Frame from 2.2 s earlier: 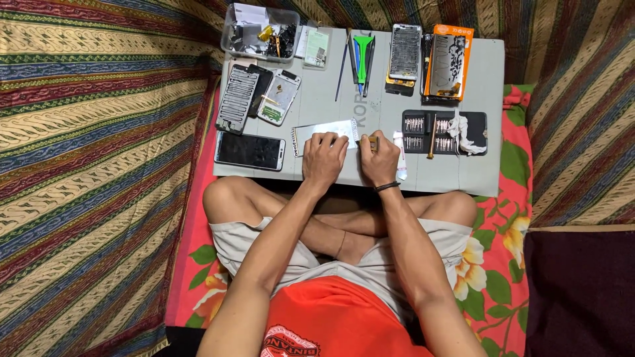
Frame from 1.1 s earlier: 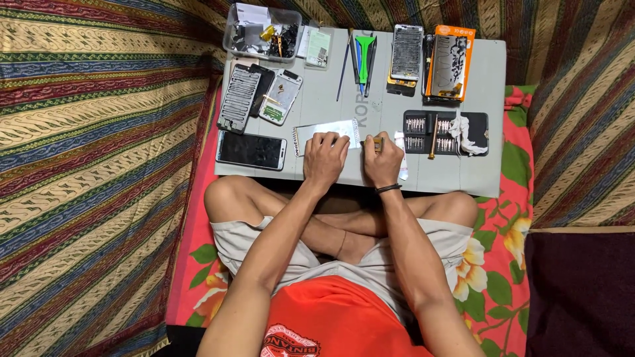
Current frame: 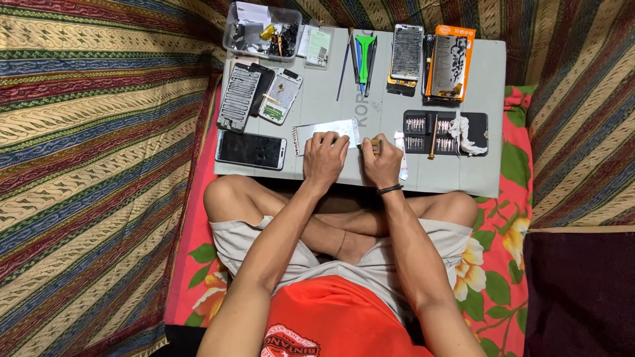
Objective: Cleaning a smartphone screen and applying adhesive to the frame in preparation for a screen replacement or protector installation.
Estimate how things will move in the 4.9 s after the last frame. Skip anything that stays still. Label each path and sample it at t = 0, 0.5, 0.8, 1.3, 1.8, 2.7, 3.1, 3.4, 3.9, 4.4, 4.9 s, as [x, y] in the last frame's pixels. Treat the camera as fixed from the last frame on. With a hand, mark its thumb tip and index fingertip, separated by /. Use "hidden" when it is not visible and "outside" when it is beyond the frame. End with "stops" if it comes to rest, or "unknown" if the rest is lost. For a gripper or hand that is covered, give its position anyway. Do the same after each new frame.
yellow glue tube: [376, 145] [378, 144] [376, 146] [378, 144] [376, 146] [410, 142] [436, 171] [454, 189] [455, 193] stops
small white tube cap: hidden hidden hidden hidden hidden hidden [379, 154] [386, 164] [386, 175] [386, 179] [388, 181]
left hand: [347, 141]/[346, 139] [348, 141]/[346, 138] [348, 142]/[347, 138] [348, 142]/[347, 139] [347, 142]/[346, 138] [352, 143]/[350, 136] [378, 157]/[380, 145] [379, 169]/[381, 156] [383, 174]/[385, 164] [383, 179]/[386, 169] [382, 179]/[387, 171]
right hand: [366, 138]/[371, 150] [369, 137]/[374, 149] [366, 139]/[372, 151] [369, 138]/[374, 151] [366, 140]/[371, 151] [402, 133]/[398, 130] [418, 163]/[419, 149] [432, 170]/[433, 160] [426, 175]/[428, 170] [422, 179]/[425, 174] [424, 181]/[426, 175]

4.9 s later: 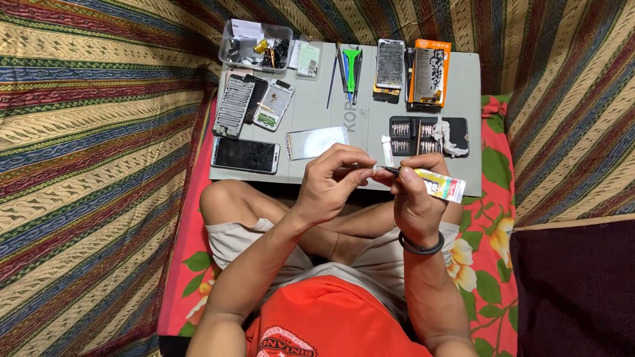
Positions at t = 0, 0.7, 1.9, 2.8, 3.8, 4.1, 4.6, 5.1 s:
left hand: [369, 168]/[372, 160] [370, 170]/[373, 162] [369, 171]/[374, 163] [369, 172]/[375, 164] [369, 173]/[374, 165] [368, 172]/[375, 166] [380, 186]/[376, 154] [378, 176]/[380, 164]
right hand: [408, 169]/[409, 165] [408, 170]/[410, 166] [409, 173]/[411, 168] [409, 171]/[411, 169] [410, 173]/[411, 169] [408, 173]/[409, 171] [395, 175]/[397, 169] [394, 173]/[395, 169]

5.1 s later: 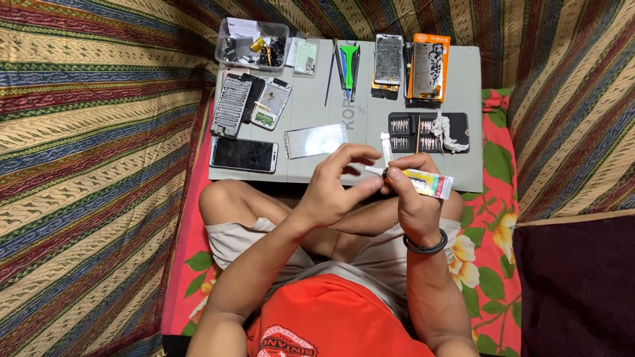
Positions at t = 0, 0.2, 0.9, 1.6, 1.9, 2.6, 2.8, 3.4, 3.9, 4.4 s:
yellow glue tube: [422, 181] [423, 182] [370, 183] [353, 183] [420, 138] [422, 129] [422, 137] stops
black-edged screen glass: [316, 141] [316, 141] [316, 141] [316, 141] [316, 137] [328, 168] [329, 166] [360, 154] [351, 149] [346, 149]
small white tube cap: [374, 171] [375, 173] [369, 181] [365, 187] [408, 125] [422, 114] stops
left hand: [376, 175]/[378, 162] [374, 177]/[381, 169] [349, 187]/[347, 187] [348, 187]/[343, 180] [337, 173]/[326, 146] [330, 180]/[331, 179] [333, 174]/[334, 174] [347, 167]/[347, 169] [334, 153]/[336, 144] [330, 154]/[332, 145]
right hand: [393, 171]/[394, 167] [394, 169]/[394, 166] [388, 180]/[405, 159] [372, 188]/[369, 192] [423, 143]/[424, 135] [406, 141]/[410, 138] [396, 147]/[399, 144] [378, 159]/[369, 155] [365, 157]/[361, 152] [359, 157]/[357, 152]

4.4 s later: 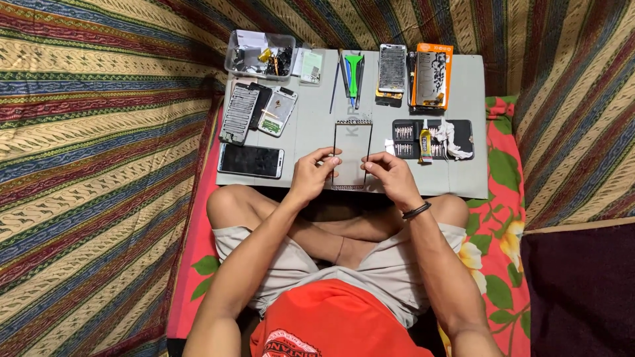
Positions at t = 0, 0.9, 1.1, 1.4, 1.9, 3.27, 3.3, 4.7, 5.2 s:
black-edged screen glass: [351, 156] [349, 156] [348, 156] [349, 156] [355, 153] [359, 167] stops
left hand: [337, 161]/[339, 152] [334, 159]/[336, 152] [334, 158]/[336, 151] [335, 158]/[336, 150] [342, 160]/[342, 151] [345, 167]/[346, 162] [345, 166]/[347, 162] [347, 168]/[350, 166] [346, 170]/[346, 171]

